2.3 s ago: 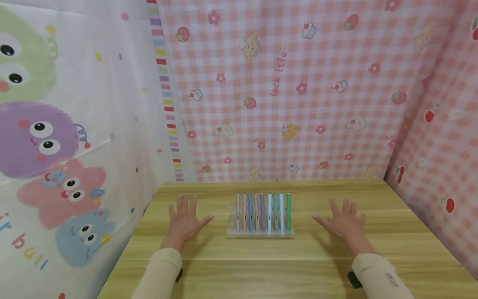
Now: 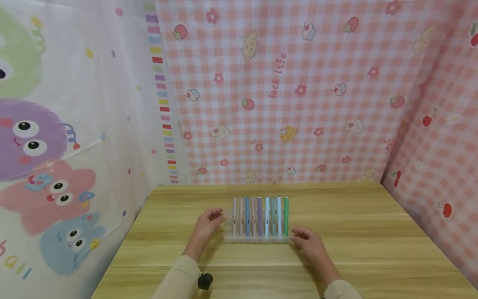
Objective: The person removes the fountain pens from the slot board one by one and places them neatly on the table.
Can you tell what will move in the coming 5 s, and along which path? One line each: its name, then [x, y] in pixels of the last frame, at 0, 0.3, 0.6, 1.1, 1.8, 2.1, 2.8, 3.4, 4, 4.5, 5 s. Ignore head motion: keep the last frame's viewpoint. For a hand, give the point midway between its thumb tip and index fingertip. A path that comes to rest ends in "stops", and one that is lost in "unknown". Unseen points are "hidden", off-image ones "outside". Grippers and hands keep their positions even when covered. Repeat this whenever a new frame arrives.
pale pink fountain pen: [235, 216] [235, 216] [235, 216] [235, 216] [235, 216] [234, 213] [212, 207] [210, 216] [212, 220] [214, 221] [216, 223]
left hand: [223, 210] [227, 215] [231, 216] [234, 216] [235, 217] [234, 213] [213, 203] [212, 211] [213, 214] stops

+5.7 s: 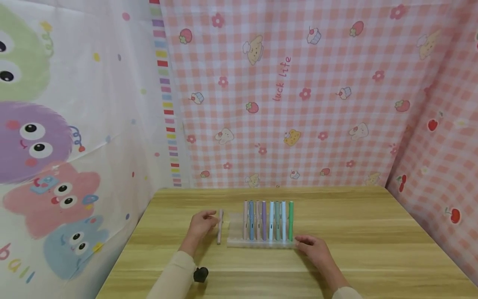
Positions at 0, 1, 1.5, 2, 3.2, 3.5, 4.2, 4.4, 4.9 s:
pink fountain pen: [246, 220] [246, 220] [246, 220] [246, 220] [242, 215] [231, 206] [208, 197] [208, 200] [209, 209]
left hand: [217, 212] [233, 217] [239, 220] [244, 220] [241, 212] [231, 203] [209, 193] [209, 195] [209, 204]

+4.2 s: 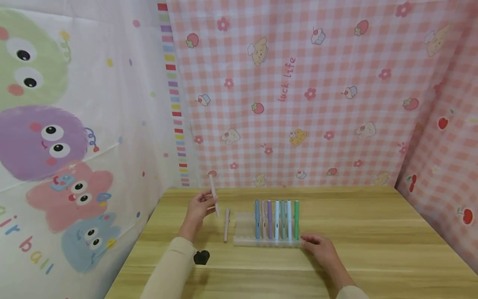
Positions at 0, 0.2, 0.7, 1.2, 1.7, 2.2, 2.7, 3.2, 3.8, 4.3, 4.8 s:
pink fountain pen: [214, 196] [215, 199] [216, 208] [216, 217] [219, 222] [219, 223] [221, 226] stops
left hand: [216, 192] [215, 195] [216, 203] [215, 213] [219, 217] [219, 218] [220, 218] [218, 216] [222, 210] [232, 212] [245, 217]

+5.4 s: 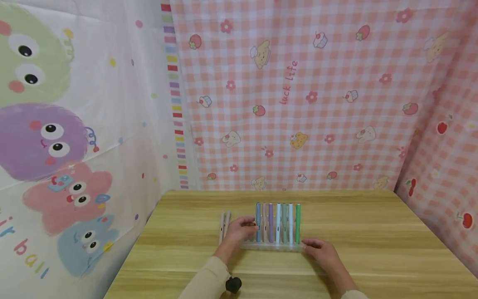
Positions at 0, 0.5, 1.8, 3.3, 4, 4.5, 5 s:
blue fountain pen: [258, 223] [259, 222] [231, 200] [212, 224] [215, 226] [215, 228] [218, 229]
left hand: [255, 221] [258, 222] [231, 195] [212, 218] [215, 220] stops

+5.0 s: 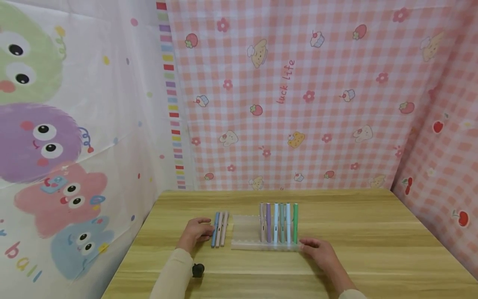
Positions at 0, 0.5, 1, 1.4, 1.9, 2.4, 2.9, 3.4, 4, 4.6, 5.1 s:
left hand: [213, 220] [211, 216] [215, 211] [223, 208] [231, 209] [241, 215] [248, 221] [256, 223] [261, 222] stops

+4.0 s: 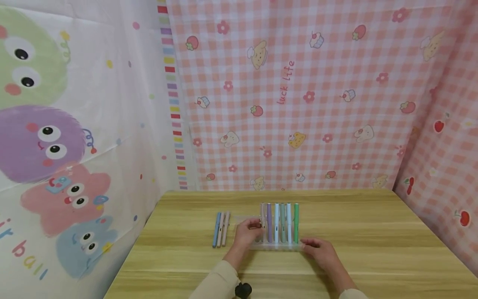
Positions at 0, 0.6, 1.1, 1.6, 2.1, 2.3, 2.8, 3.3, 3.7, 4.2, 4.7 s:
beige-pink fountain pen: [264, 223] [264, 223] [262, 221] [260, 218] [251, 211] [245, 208] [228, 201] [213, 199] [206, 202] [202, 208] [205, 218]
left hand: [262, 222] [262, 223] [261, 221] [259, 217] [250, 206] [244, 202] [227, 195] [213, 195] [207, 198] [203, 204] [205, 212]

